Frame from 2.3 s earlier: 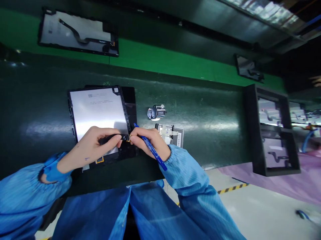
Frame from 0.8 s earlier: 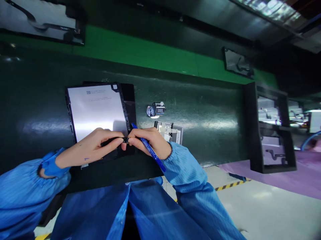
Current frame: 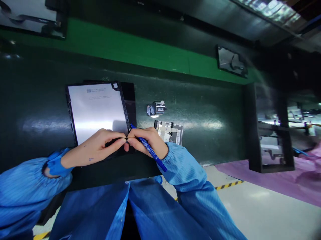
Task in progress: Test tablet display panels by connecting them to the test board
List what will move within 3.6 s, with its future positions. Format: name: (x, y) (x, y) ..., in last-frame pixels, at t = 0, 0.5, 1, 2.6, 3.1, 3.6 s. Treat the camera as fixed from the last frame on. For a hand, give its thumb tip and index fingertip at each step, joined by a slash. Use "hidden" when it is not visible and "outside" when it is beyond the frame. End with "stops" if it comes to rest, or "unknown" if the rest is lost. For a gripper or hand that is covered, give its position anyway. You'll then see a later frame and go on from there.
blue pen: (149, 149) (171, 144) (131, 155) (178, 164) (175, 143) (192, 135)
tablet display panel: (97, 119) (100, 123) (102, 121) hidden hidden (102, 112)
orange test flex cable: (138, 134) (144, 130) stops
left hand: (126, 141)/(125, 150) (85, 96)/(91, 88) (80, 97)/(81, 83) unknown
right hand: (126, 140)/(129, 147) (154, 126)/(155, 126) (103, 145)/(115, 152) (168, 134)/(163, 125) (174, 128)/(169, 125) (181, 114)/(174, 116)

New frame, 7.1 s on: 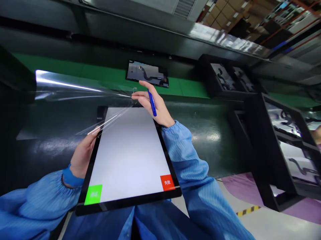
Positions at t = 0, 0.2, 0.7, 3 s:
blue pen: (152, 103) (151, 102) (187, 93) (167, 155)
tablet display panel: (129, 157) (130, 157) (126, 135) (103, 197)
clear protective film: (80, 107) (83, 105) (124, 124) hidden
left hand: (102, 129)/(110, 125) (101, 129)/(108, 124) (103, 122)/(115, 121) (82, 175)/(102, 163)
right hand: (137, 98)/(138, 81) (137, 99)/(138, 82) (182, 73)/(170, 71) (146, 154)/(141, 149)

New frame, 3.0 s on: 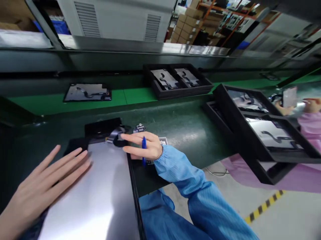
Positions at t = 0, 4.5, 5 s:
blue pen: (144, 151) (205, 112) (210, 192)
tablet display panel: (90, 197) (105, 152) (105, 152)
black foam tray holding two panels: (177, 80) (158, 87) (182, 120)
left hand: (71, 181)/(87, 168) (123, 105)/(115, 99) (143, 106)/(138, 100)
right hand: (127, 153)/(121, 150) (195, 105)/(200, 104) (202, 175)/(208, 172)

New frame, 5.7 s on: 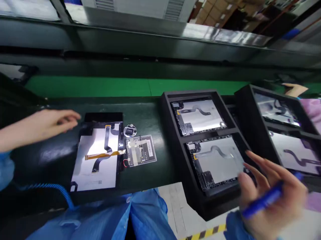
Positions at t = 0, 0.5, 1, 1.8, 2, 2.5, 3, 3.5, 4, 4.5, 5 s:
blue pen: (270, 196) (138, 153) (137, 153) (127, 153) (124, 155) (132, 153) (134, 149) (136, 146) (135, 147) (134, 152) (133, 157)
tablet display panel: (98, 157) (83, 168) (96, 136) (120, 80) stops
tablet display panel: (103, 118) (103, 118) (103, 118) (103, 118) (103, 118) (99, 157) (100, 155) (102, 152) (102, 150) stops
orange test flex cable: (104, 155) (107, 152) (116, 149) (102, 154) (104, 152) (104, 152) (108, 145) (113, 141) (116, 144) (115, 153) (115, 159)
left hand: (80, 123)/(81, 118) (66, 163)/(58, 161) unknown
right hand: (237, 171)/(267, 158) (133, 151)/(127, 145) (135, 152)/(126, 145) (131, 150)/(118, 145) (126, 155)/(114, 151) (115, 151)/(117, 154) (116, 149)/(118, 150) (117, 146)/(118, 147) (115, 148)/(118, 148) (115, 154)/(116, 156) (116, 160)/(117, 162)

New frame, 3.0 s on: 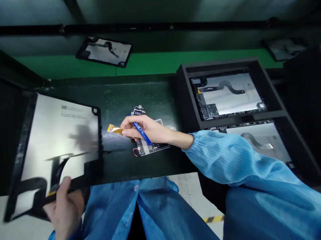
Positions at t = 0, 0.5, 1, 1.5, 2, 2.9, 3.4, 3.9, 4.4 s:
blue pen: (142, 133) (144, 130) (143, 131) (142, 137) (141, 142) (141, 141) (142, 141) (143, 145) (191, 205)
orange test flex cable: (115, 130) (120, 126) (124, 129) (122, 138) (122, 144) (122, 144) (123, 144) (124, 148) (126, 131)
right hand: (121, 133)/(123, 133) (122, 129)/(124, 130) (120, 131)/(124, 131) (120, 138)/(122, 140) (122, 144)/(124, 147) (121, 143)/(123, 146) (122, 143)/(124, 146) (123, 147)/(125, 150) (156, 173)/(153, 168)

